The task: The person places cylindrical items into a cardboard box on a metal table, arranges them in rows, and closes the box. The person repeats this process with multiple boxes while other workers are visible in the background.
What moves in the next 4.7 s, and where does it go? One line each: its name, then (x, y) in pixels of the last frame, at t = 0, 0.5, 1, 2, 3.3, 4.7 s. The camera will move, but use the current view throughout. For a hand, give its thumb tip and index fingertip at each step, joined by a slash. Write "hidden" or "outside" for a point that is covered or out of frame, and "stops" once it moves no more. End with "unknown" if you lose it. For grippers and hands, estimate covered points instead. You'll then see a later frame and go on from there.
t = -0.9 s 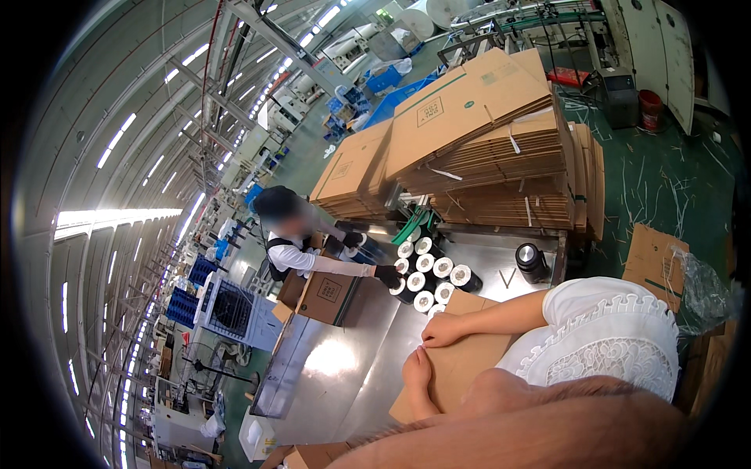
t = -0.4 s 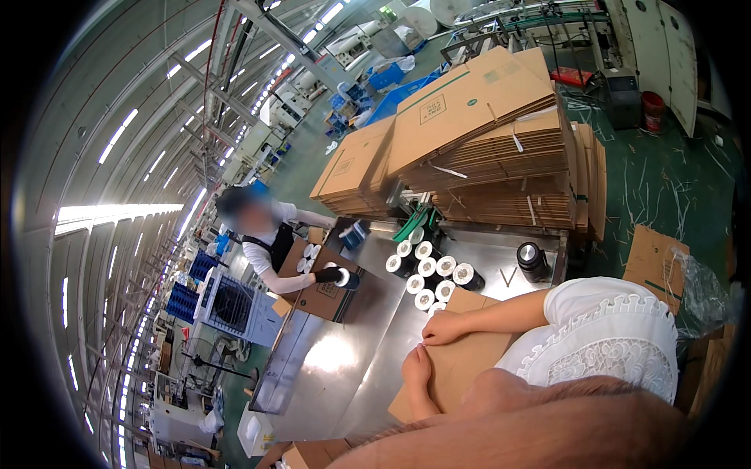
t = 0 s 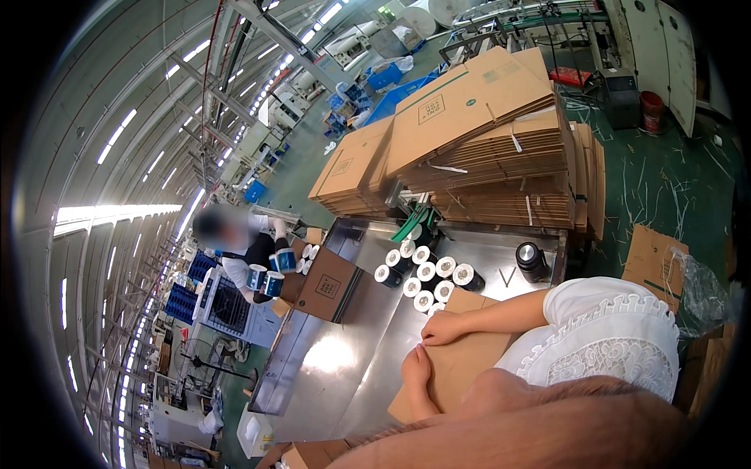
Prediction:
right hand: (426, 344)/(428, 341) (425, 344)/(426, 340) (352, 372)/outside (460, 376)/(381, 434) (460, 454)/outside (446, 457)/(429, 463)

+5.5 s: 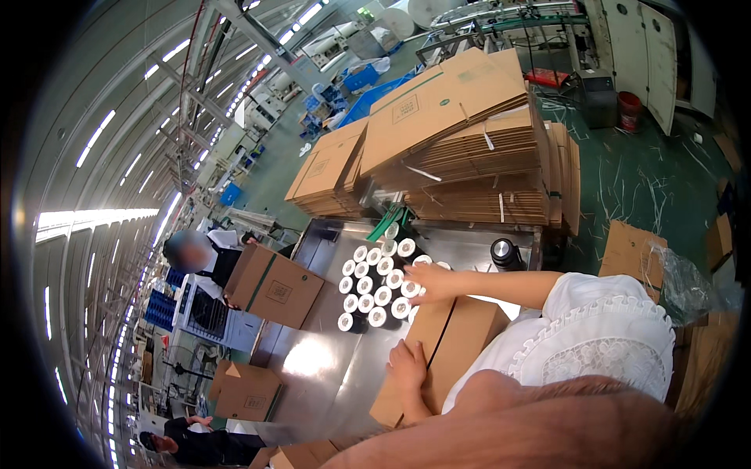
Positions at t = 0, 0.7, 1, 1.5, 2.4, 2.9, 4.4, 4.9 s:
brown cardboard box: (444, 352) (415, 381) (398, 409) (426, 358) (438, 350) (459, 347) (490, 355) (484, 350)
left hand: (417, 343)/(403, 342) (393, 411)/(377, 407) (366, 443)/(355, 447) (430, 430)/(426, 435) (404, 401)/(407, 406) (411, 410)/(411, 415) (442, 339)/(443, 344) (425, 336)/(417, 334)
right hand: (413, 303)/(404, 280) (445, 353)/(448, 349) (448, 361)/(453, 365) (404, 365)/(389, 361) (453, 277)/(436, 257) (487, 261)/(487, 251) (462, 296)/(471, 289) (449, 284)/(433, 280)

